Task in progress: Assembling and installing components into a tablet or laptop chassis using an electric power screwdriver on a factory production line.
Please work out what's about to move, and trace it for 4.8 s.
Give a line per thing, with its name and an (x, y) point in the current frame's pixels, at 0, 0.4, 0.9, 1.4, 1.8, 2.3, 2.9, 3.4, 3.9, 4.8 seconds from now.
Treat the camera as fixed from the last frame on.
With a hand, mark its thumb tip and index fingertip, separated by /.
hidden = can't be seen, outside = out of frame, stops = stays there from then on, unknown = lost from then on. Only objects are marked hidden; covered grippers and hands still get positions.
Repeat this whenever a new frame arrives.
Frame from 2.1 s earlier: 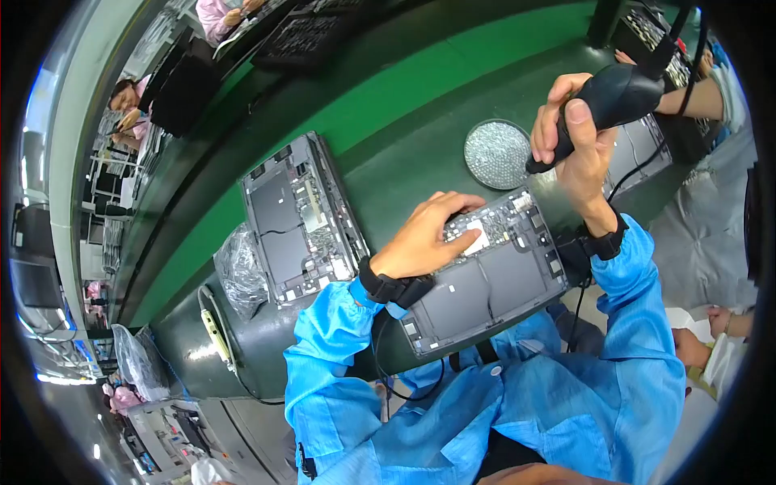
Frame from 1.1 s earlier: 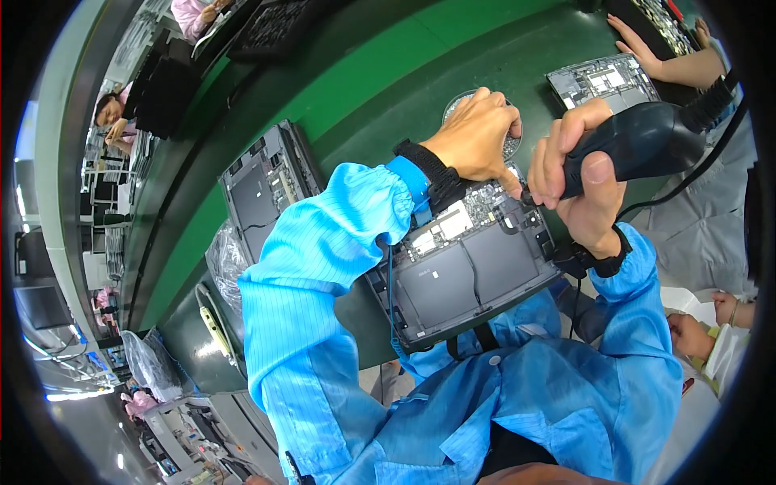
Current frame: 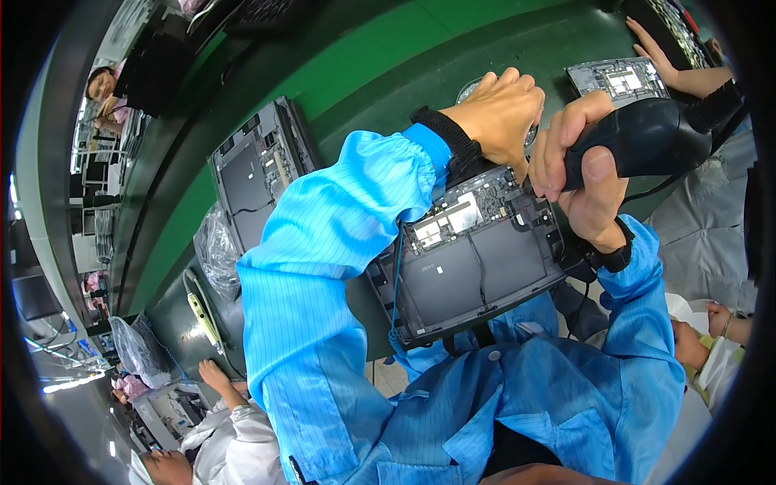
black electric screwdriver: (629, 140) (626, 139) (629, 139) (630, 143) (654, 147) (676, 141) (686, 165) (683, 162) (662, 164) (624, 145)
left hand: (519, 180)/(529, 126) (519, 176)/(529, 126) (521, 186)/(527, 132) (518, 184)/(529, 129) (501, 163)/(516, 141) (536, 178)/(530, 164) (536, 183)/(528, 170) (531, 184)/(530, 160) (524, 186)/(521, 132) (521, 181)/(529, 128)

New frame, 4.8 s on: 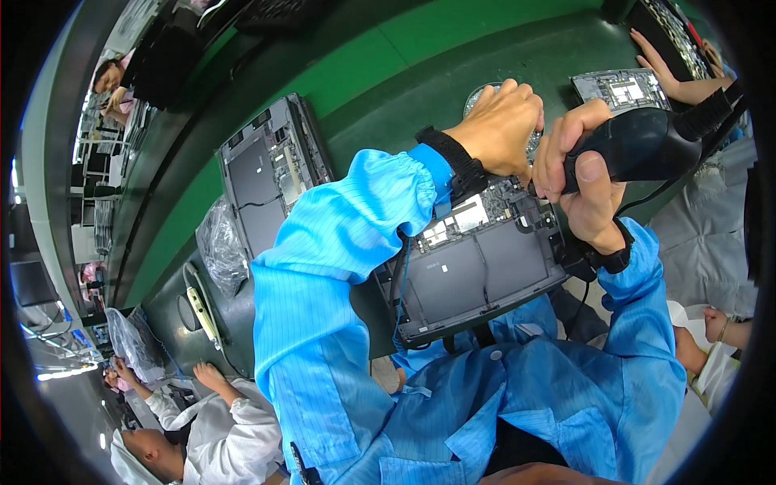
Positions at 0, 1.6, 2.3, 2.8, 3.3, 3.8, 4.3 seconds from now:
black electric screwdriver: (624, 147) (610, 152) (599, 153) (725, 170) (638, 41) (574, 73) (574, 73)
left hand: (525, 184)/(533, 133) (489, 232)/(521, 201) (487, 233)/(521, 199) (478, 226)/(521, 196) (450, 209)/(478, 186) (389, 264)/(381, 264) (382, 272)/(371, 254)
right hand: (584, 156)/(566, 143) (556, 156)/(551, 144) (554, 156)/(547, 139) (671, 134)/(637, 98) (569, 79)/(576, 62) (602, 178)/(601, 171) (551, 217)/(556, 215)

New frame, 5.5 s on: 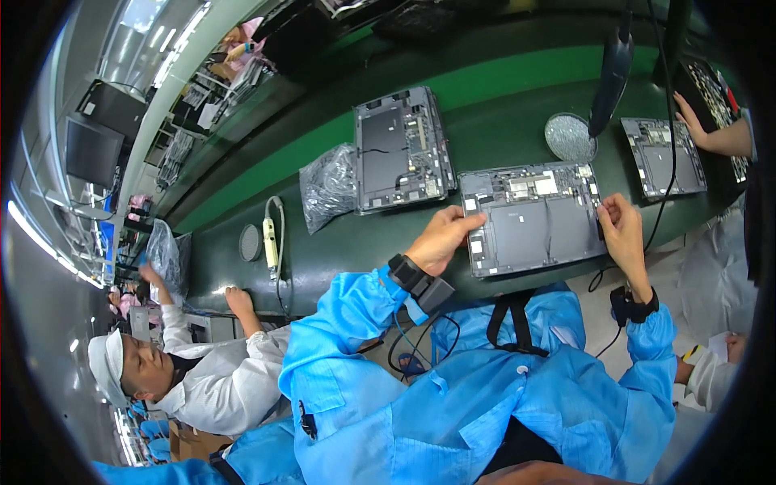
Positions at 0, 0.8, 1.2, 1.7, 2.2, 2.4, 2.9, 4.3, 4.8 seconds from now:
open gray tablet chassis: (533, 217) (347, 109) (307, 114) (282, 226) (226, 256) (222, 276) stops
open gray tablet chassis: (399, 150) (399, 150) (399, 150) (399, 150) (399, 150) (399, 150) (403, 144) (543, 227) (539, 229)
left hand: (483, 217)/(483, 217) (286, 135)/(304, 132) (271, 152)/(281, 146) (266, 273)/(268, 261) (227, 310)/(242, 293) (301, 251)/(310, 239) (371, 188)/(373, 192) (490, 204)/(488, 194) (491, 200)/(479, 180)
right hand: (602, 212)/(606, 215) (531, 183)/(529, 178) (545, 192)/(544, 197) (540, 192)/(539, 196) (544, 194)/(542, 199) (525, 194)/(525, 199) (440, 167)/(450, 169) (613, 244)/(613, 226) (610, 248)/(611, 230)

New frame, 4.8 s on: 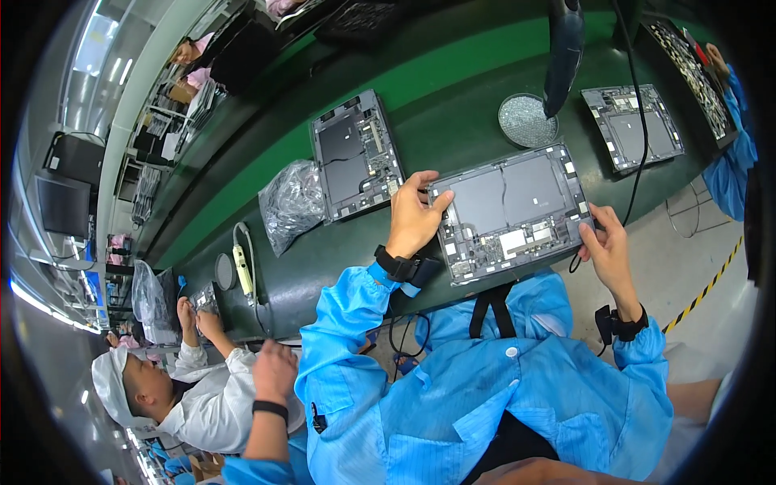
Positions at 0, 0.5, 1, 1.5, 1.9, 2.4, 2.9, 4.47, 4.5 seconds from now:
open gray tablet chassis: (510, 213) (498, 233) (510, 239) (508, 239) (505, 210) (521, 207) (510, 202) stops
stack of open tablet chassis: (632, 126) (632, 126) (632, 126) (632, 126) (632, 126) (632, 126) (632, 126) (614, 128) (612, 130)
left hand: (451, 197)/(436, 178) (433, 233)/(437, 216) (475, 295)/(475, 273) (470, 264)/(487, 261) (494, 254)/(503, 244) (491, 249)/(516, 263) (437, 232)/(429, 212) (621, 199)/(593, 164) (612, 186)/(583, 160)
right hand: (585, 228)/(584, 209) (572, 226)/(573, 204) (559, 248)/(559, 223) (549, 194)/(533, 182) (588, 223)/(586, 207) (574, 293)/(573, 296) (524, 275)/(522, 279) (670, 160)/(672, 110) (667, 163)/(668, 110)

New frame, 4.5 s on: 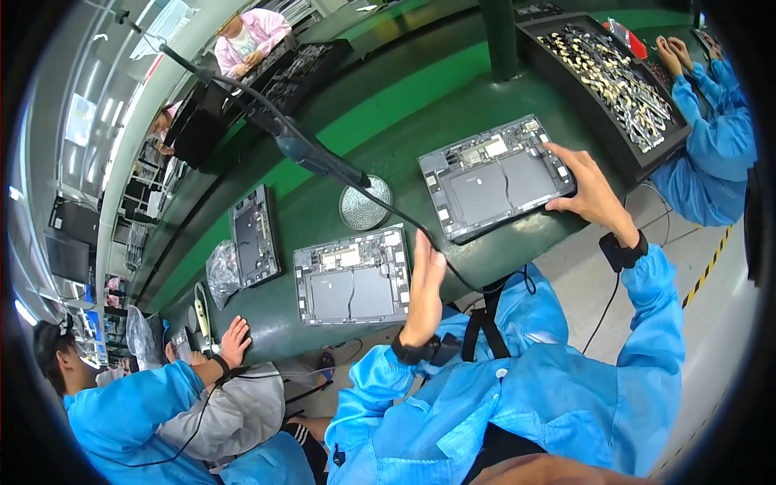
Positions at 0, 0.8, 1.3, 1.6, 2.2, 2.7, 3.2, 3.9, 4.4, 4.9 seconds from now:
open gray tablet chassis: (353, 278) (353, 278) (358, 278) (365, 267) stops
stack of open tablet chassis: (253, 236) (253, 236) (253, 236) (253, 236) (253, 236) (244, 251) (247, 251) (259, 250) stops
clear plastic bag of parts: (222, 273) (222, 273) (222, 273) (222, 273) (222, 273) (222, 273) (222, 273) (210, 283) (210, 295) (219, 307)
stack of open tablet chassis: (496, 178) (523, 146) stops
left hand: (439, 263)/(424, 233) (421, 331)/(411, 300) (303, 296)/(307, 289) (311, 300)/(317, 289) (333, 308)/(327, 283) (238, 288)/(231, 292) (241, 275)/(235, 264) (229, 280)/(219, 277) (231, 300)/(231, 301) (244, 319)/(245, 320)
right hand: (556, 209)/(553, 147) (512, 305)/(498, 281) (420, 279)/(418, 245) (429, 259)/(430, 229) (433, 254)/(437, 223) (395, 305)/(388, 305) (399, 326)/(389, 324) stops

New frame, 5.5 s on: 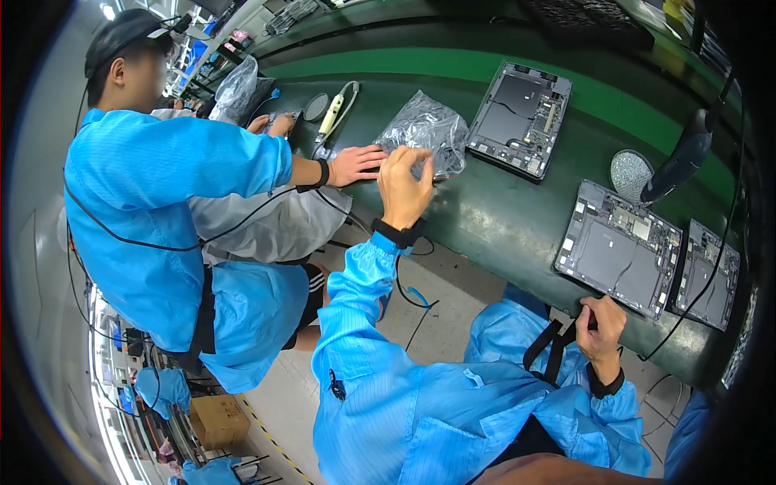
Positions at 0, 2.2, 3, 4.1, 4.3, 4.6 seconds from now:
left hand: (431, 165)/(429, 158) (526, 211)/(531, 209) stops

